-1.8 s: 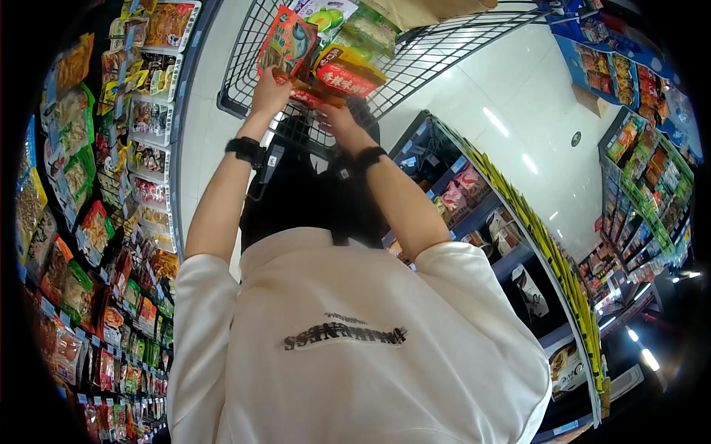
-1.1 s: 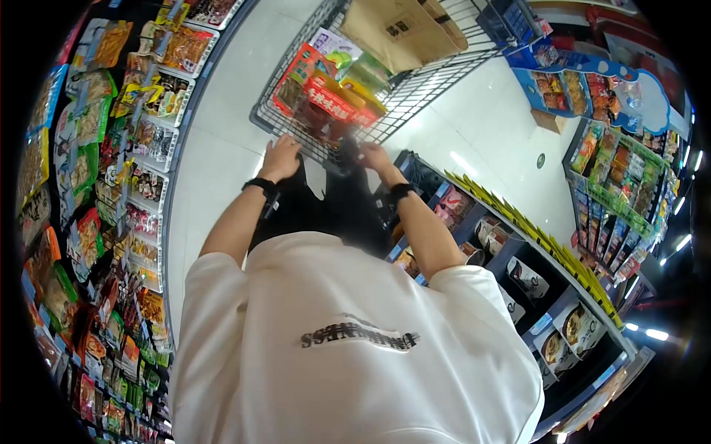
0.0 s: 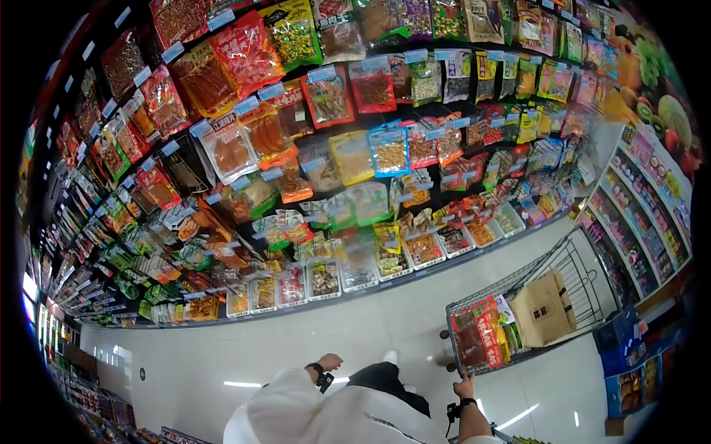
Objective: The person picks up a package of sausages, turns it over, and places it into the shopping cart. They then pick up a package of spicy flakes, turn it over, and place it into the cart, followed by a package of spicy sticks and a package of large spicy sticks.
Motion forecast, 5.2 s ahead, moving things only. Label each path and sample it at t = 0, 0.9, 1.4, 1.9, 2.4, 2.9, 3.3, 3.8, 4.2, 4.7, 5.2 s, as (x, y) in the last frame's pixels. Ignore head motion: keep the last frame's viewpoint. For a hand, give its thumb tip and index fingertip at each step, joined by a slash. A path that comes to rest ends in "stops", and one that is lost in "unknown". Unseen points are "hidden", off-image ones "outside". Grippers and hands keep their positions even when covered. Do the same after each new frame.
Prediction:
orange vacuum pack of sausages: (268, 133) (268, 133) (268, 133) (268, 133) (268, 133) (269, 136) (269, 140) (263, 152) (269, 172) (283, 199) (279, 216)
left hand: (343, 362)/(344, 363) (284, 359)/(287, 354) (271, 337)/(274, 335) (241, 279)/(243, 277) (251, 178)/(250, 171) (254, 148)/(249, 142) (255, 153)/(254, 149) (253, 158)/(251, 151) (258, 169)/(261, 163) (275, 193)/(279, 190) (274, 214)/(277, 211)
right hand: (455, 384)/(465, 374) (399, 359)/(398, 360) (364, 281)/(365, 277) (281, 174)/(281, 169) (277, 144)/(282, 132) (270, 139)/(278, 129) (264, 144)/(269, 134) (258, 147)/(262, 139) (266, 164)/(270, 158) (283, 189)/(283, 190) (275, 206)/(275, 203)

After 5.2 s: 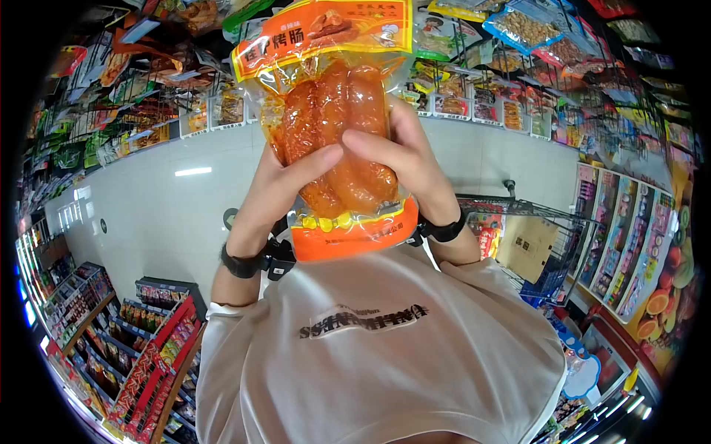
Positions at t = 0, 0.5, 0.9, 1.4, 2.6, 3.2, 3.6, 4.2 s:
orange vacuum pack of sausages: (337, 131) (226, 268) (235, 289) (354, 362) (504, 376) (554, 341) (574, 315) (576, 324)
left hand: (332, 148)/(330, 110) (223, 274)/(228, 236) (229, 298)/(236, 272) (349, 396)/(371, 355) (494, 381)/(519, 369) (538, 346)/(557, 338) (564, 324)/(581, 298) (566, 332)/(581, 308)
right hand: (349, 138)/(337, 100) (226, 274)/(222, 243) (259, 298)/(255, 280) (360, 388)/(394, 355) (503, 375)/(511, 357) (546, 341)/(550, 323) (566, 324)/(570, 303) (566, 332)/(572, 311)

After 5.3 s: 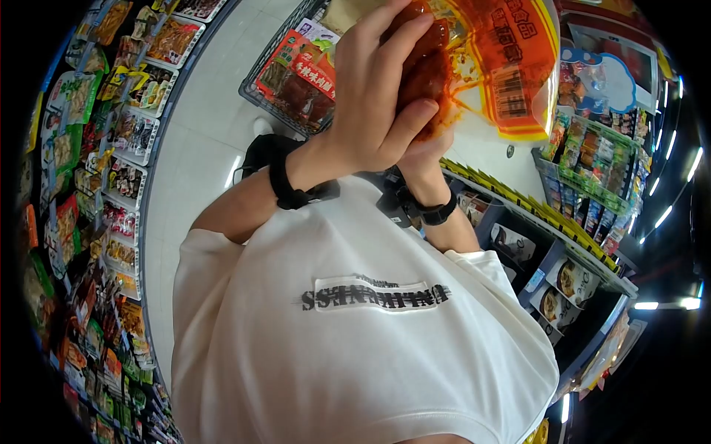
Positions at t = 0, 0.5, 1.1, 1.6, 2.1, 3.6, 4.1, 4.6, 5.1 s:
orange vacuum pack of sausages: (450, 64) (443, 71) (345, 67) (390, 55) (398, 81) (383, 80) (350, 106) (323, 80) (294, 82)
left hand: (436, 107)/(414, 11) (436, 78)/(439, 9) (317, 31)/(369, 30) outside (371, 58)/(381, 23) (377, 67)/(373, 37) (330, 112)/(326, 106) (318, 93)/(298, 85) (307, 104)/(293, 101)
right hand: (454, 88)/(423, 29) (453, 87)/(430, 38) (395, 73)/(391, 35) (420, 64)/(428, 39) (446, 87)/(438, 38) (421, 80)/(421, 50) (360, 119)/(362, 119) (343, 81)/(342, 70) (322, 98)/(309, 85)

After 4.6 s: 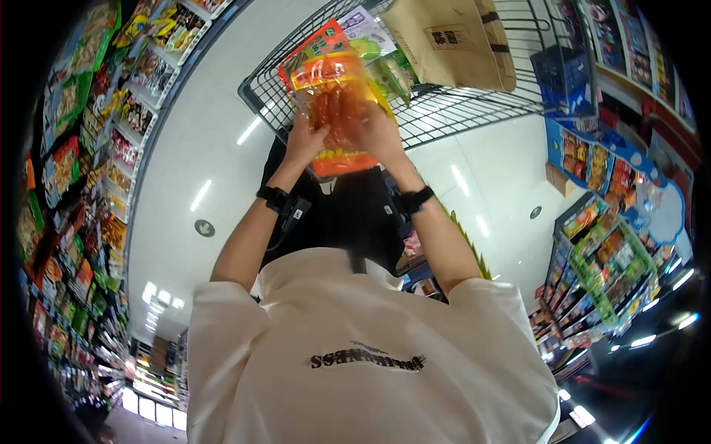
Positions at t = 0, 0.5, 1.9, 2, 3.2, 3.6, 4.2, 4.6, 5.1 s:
orange vacuum pack of sausages: (336, 111) (310, 91) (322, 79) stops
left hand: (326, 123)/(309, 102) (319, 121)/(307, 111) (200, 293)/(199, 288) (185, 293)/(184, 288) (79, 309)/(76, 305) (49, 315)/(44, 314) unknown
right hand: (360, 122)/(365, 104) (336, 123)/(327, 102) (252, 193)/(251, 182) (250, 197)/(250, 190) (59, 291)/(55, 286) unknown

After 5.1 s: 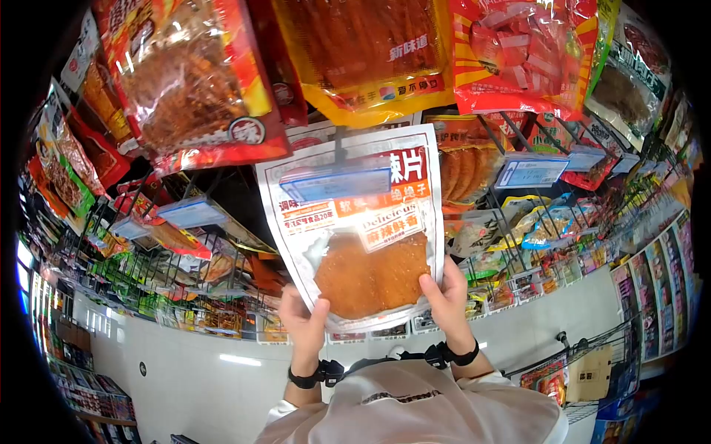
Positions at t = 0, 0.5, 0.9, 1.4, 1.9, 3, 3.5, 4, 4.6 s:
white pack of spicy flakes: (360, 231) (360, 299) (323, 384) outside outside (610, 429) (633, 402) (642, 389) (590, 408)
left hand: (324, 299)/(311, 292) (309, 383)/(298, 362) (293, 425)/(291, 414) outside outside outside (620, 415)/(628, 419) unknown
right hand: (422, 275)/(422, 263) (422, 358)/(423, 342) (366, 439)/(371, 431) outside outside unknown

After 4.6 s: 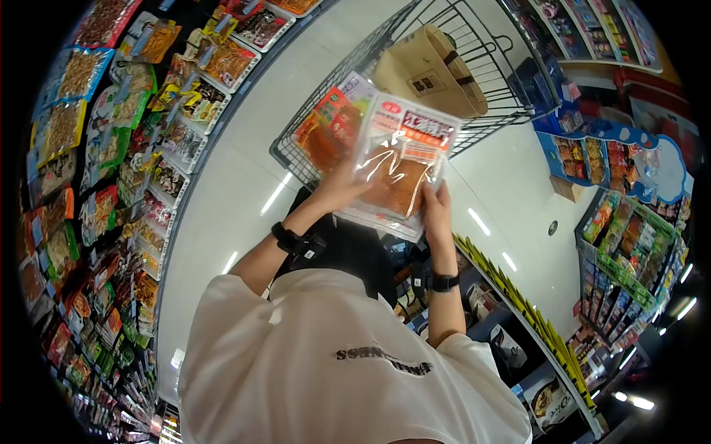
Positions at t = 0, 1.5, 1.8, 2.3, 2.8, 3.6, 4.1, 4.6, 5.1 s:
white pack of spicy flakes: (400, 164) (377, 114) hidden hidden hidden hidden hidden hidden hidden
left hand: (373, 185)/(367, 154) (333, 191)/(334, 186) (282, 204)/(284, 202) (242, 274)/(243, 270) (209, 322)/(207, 317) (110, 333)/(107, 327) unknown
right hand: (427, 183)/(426, 174) (368, 209)/(370, 198) (357, 226)/(360, 210) (355, 225)/(357, 213) (330, 231)/(338, 227) (73, 311)/(71, 305) unknown

